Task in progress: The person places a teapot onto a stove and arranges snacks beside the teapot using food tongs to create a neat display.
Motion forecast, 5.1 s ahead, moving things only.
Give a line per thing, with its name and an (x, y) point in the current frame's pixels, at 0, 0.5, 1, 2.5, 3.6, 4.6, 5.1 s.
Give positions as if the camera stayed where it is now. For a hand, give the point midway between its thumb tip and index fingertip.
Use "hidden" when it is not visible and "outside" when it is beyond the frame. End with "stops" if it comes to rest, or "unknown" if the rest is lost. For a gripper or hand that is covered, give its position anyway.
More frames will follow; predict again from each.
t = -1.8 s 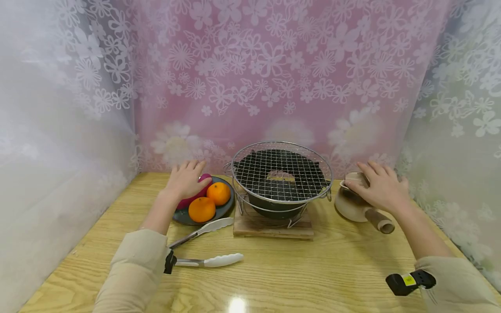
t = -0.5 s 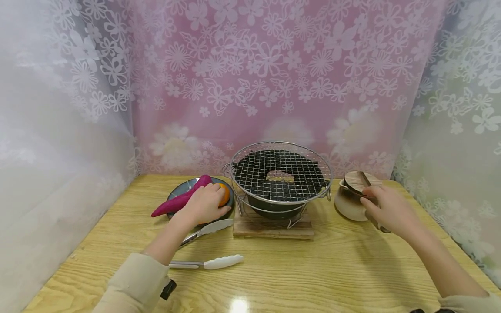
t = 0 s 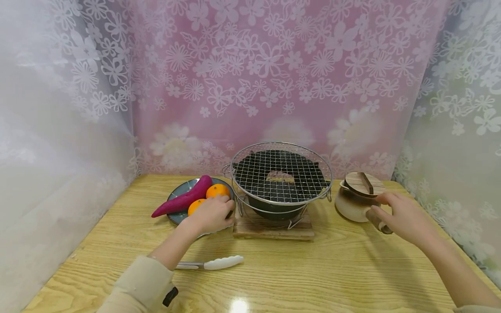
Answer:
left hand: (237, 217) (245, 231) (248, 234) stops
right hand: (375, 204) (383, 208) (385, 214) (380, 221) (380, 216) (381, 218) (383, 219)

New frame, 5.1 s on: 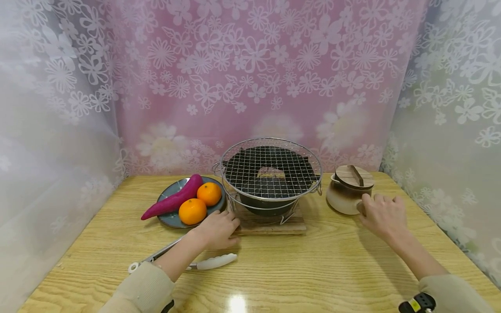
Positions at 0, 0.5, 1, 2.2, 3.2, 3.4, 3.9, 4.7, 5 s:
ceramic teapot with wooden lid: (349, 190) (352, 187) (356, 182) (356, 166) (355, 148) (355, 145) (351, 141) (340, 134) (335, 132)
right hand: (371, 211) (375, 206) (380, 201) (383, 187) (384, 171) (385, 169) (381, 163) (375, 155) (369, 154)

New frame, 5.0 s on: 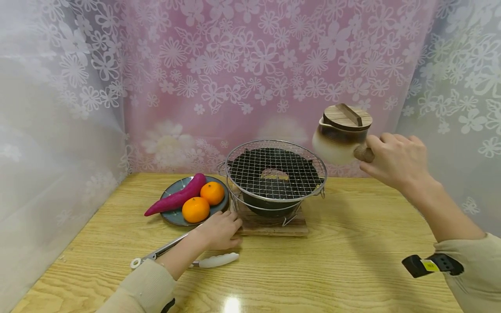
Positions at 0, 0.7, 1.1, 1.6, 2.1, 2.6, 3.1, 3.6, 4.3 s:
ceramic teapot with wooden lid: (341, 136) (327, 136) (317, 139) (306, 142) (303, 144) stops
right hand: (375, 158) (362, 158) (352, 160) (339, 161) (335, 161) (332, 161) stops

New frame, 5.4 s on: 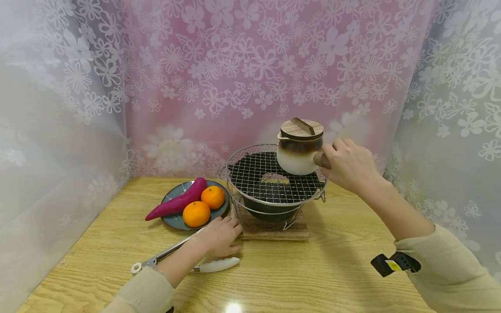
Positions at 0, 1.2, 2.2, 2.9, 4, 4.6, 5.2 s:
metal tongs with white tips: (193, 270) (193, 270) (193, 270) (193, 270) (193, 270) (189, 258) (189, 258)
left hand: (246, 240) (246, 241) (240, 236) (224, 238) (206, 253) stops
right hand: (330, 163) (338, 162) (350, 193) (320, 229) (303, 240) stops

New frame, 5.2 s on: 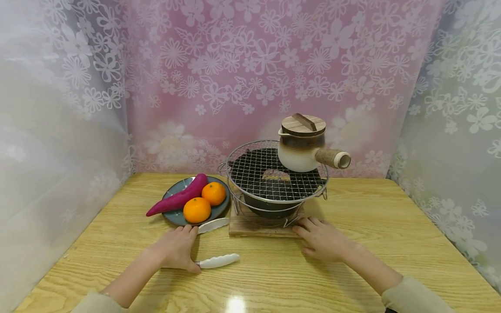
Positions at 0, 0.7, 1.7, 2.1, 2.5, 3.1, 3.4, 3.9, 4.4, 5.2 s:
metal tongs with white tips: (186, 256) (186, 254) (181, 243) (178, 237) (173, 231) (166, 225) (163, 225) (160, 224) stops
left hand: (206, 248) (205, 250) (199, 234) (194, 228) (190, 224) (182, 218) (179, 219) (177, 219) stops

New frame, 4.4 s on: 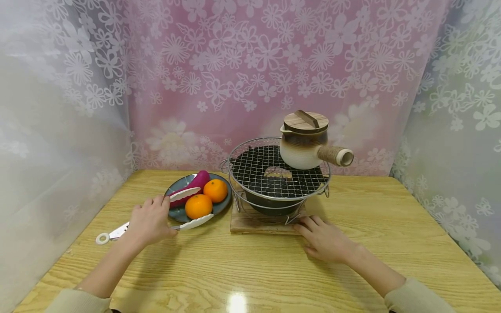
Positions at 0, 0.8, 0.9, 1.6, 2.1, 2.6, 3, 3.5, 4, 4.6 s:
metal tongs with white tips: (162, 220) (160, 220) (160, 220) (160, 221) (160, 220) (159, 219) (159, 218) (159, 216) (156, 211) (156, 203)
orange mandarin: (199, 206) (199, 206) (199, 206) (199, 206) (199, 205) (198, 205) (198, 203) (200, 200) (198, 193) (197, 183)
left hand: (178, 215) (176, 216) (176, 217) (177, 219) (177, 218) (176, 214) (175, 213) (176, 211) (173, 207) (173, 199)

